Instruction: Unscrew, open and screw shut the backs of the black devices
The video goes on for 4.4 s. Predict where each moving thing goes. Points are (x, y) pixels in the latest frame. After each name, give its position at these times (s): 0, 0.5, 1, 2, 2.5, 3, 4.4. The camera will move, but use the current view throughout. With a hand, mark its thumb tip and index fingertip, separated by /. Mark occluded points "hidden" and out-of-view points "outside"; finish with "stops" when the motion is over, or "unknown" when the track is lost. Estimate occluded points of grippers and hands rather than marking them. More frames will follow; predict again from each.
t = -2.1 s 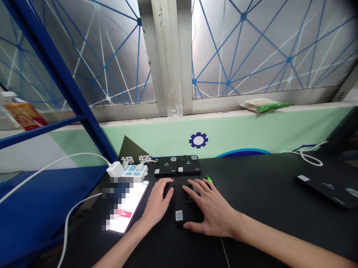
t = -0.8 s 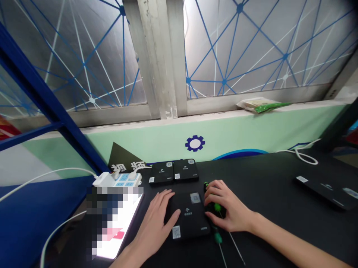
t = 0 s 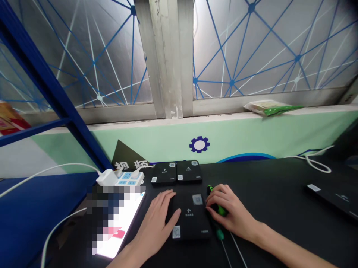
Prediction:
right hand: (210, 207)/(209, 209) (212, 212)/(206, 204) (210, 211)/(204, 204) (213, 211)/(205, 195) (217, 223)/(207, 207) (222, 208)/(212, 199) (212, 224)/(205, 196)

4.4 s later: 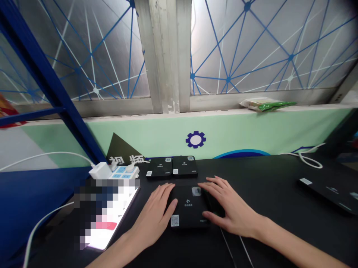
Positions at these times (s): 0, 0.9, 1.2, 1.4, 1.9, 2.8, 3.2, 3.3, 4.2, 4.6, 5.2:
bright green and black screwdriver: (244, 247) (244, 247) (244, 247) (244, 247) (244, 247) (244, 247) (244, 247) (244, 247) (244, 247) (229, 208) (228, 186)
left hand: (176, 201)/(176, 186) (175, 201)/(177, 187) (176, 200)/(177, 187) (175, 201)/(177, 187) (172, 198)/(177, 187) (167, 189)/(173, 188) (168, 187)/(177, 192) (169, 188)/(177, 193) (177, 202)/(180, 189) stops
right hand: (205, 213)/(198, 187) (216, 202)/(205, 190) (213, 202)/(205, 190) (210, 208)/(202, 186) (205, 236)/(196, 185) (207, 207)/(204, 188) (215, 215)/(204, 213) (214, 224)/(200, 221) (228, 191)/(238, 198) (226, 199)/(239, 207) (223, 179)/(235, 190)

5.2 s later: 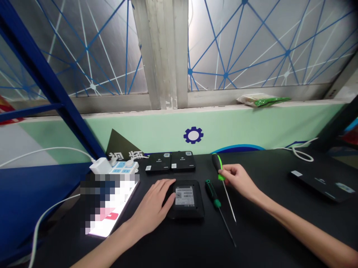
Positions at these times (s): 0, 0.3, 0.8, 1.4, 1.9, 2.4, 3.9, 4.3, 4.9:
bright green and black screwdriver: (222, 177) (224, 163) (208, 165) (204, 164) (197, 167) (199, 164) stops
right hand: (219, 172)/(229, 182) (223, 162)/(221, 163) (204, 170)/(202, 169) (196, 179)/(198, 181) (196, 179)/(192, 184) (193, 180)/(197, 181) (193, 180)/(190, 181) (195, 179)/(193, 184) (196, 179)/(191, 183)

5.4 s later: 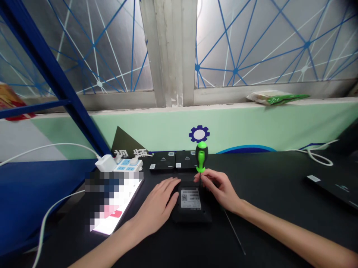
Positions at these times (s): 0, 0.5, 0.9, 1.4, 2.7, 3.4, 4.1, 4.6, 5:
black set-top box: (192, 201) (192, 202) (192, 201) (192, 201) (189, 211) (193, 209) stops
bright green and black screwdriver: (201, 163) (207, 161) (224, 167) (229, 189) (232, 173) (206, 164) (208, 167) stops
right hand: (201, 178)/(198, 181) (204, 176)/(201, 179) (213, 171)/(207, 178) (212, 175)/(209, 192) (213, 168)/(220, 191) (188, 168)/(202, 183) (202, 184)/(203, 187) (200, 187)/(202, 188) (204, 185)/(200, 188)

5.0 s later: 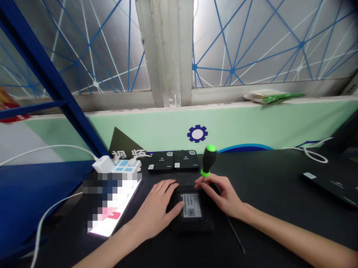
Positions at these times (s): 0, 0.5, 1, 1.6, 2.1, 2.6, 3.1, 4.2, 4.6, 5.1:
bright green and black screwdriver: (207, 167) (206, 171) (206, 173) (207, 168) (209, 166) (210, 167) (207, 168) (228, 194) (230, 193) (224, 174)
left hand: (183, 203)/(181, 187) (182, 203)/(181, 187) (182, 203)/(181, 187) (182, 203)/(181, 187) (182, 204)/(181, 187) (182, 203)/(181, 187) (182, 204)/(181, 188) (183, 203)/(179, 188) (181, 203)/(180, 187) (175, 213)/(157, 226)
right hand: (202, 185)/(199, 187) (199, 187)/(201, 189) (199, 187)/(199, 189) (203, 185)/(199, 189) (201, 184)/(203, 188) (200, 185)/(201, 187) (204, 183)/(199, 187) (210, 182)/(203, 194) (214, 180)/(214, 195) (215, 167)/(215, 176)

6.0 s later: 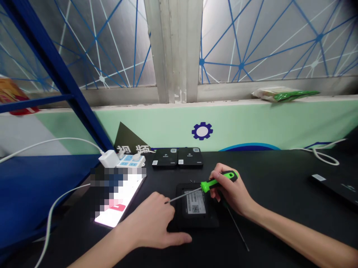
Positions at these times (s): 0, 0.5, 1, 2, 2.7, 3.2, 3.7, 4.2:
black set-top box: (197, 205) (197, 205) (197, 205) (197, 205) (197, 205) (197, 205) (197, 205) (195, 213)
bright green and black screwdriver: (207, 186) (205, 184) (206, 185) (208, 185) (207, 184) (209, 182) (226, 171) (231, 179)
left hand: (190, 238)/(162, 230) (189, 236)/(162, 231) (188, 233)/(162, 228) (190, 235)/(163, 230) (190, 235)/(164, 229) (190, 234)/(163, 230) (184, 197)/(183, 180) (183, 196)/(181, 188)
right hand: (212, 173)/(215, 181) (208, 173)/(212, 180) (208, 172)/(214, 180) (210, 172)/(216, 179) (209, 171)/(216, 179) (211, 169)/(216, 177) (227, 156)/(233, 164) (226, 164)/(237, 170)

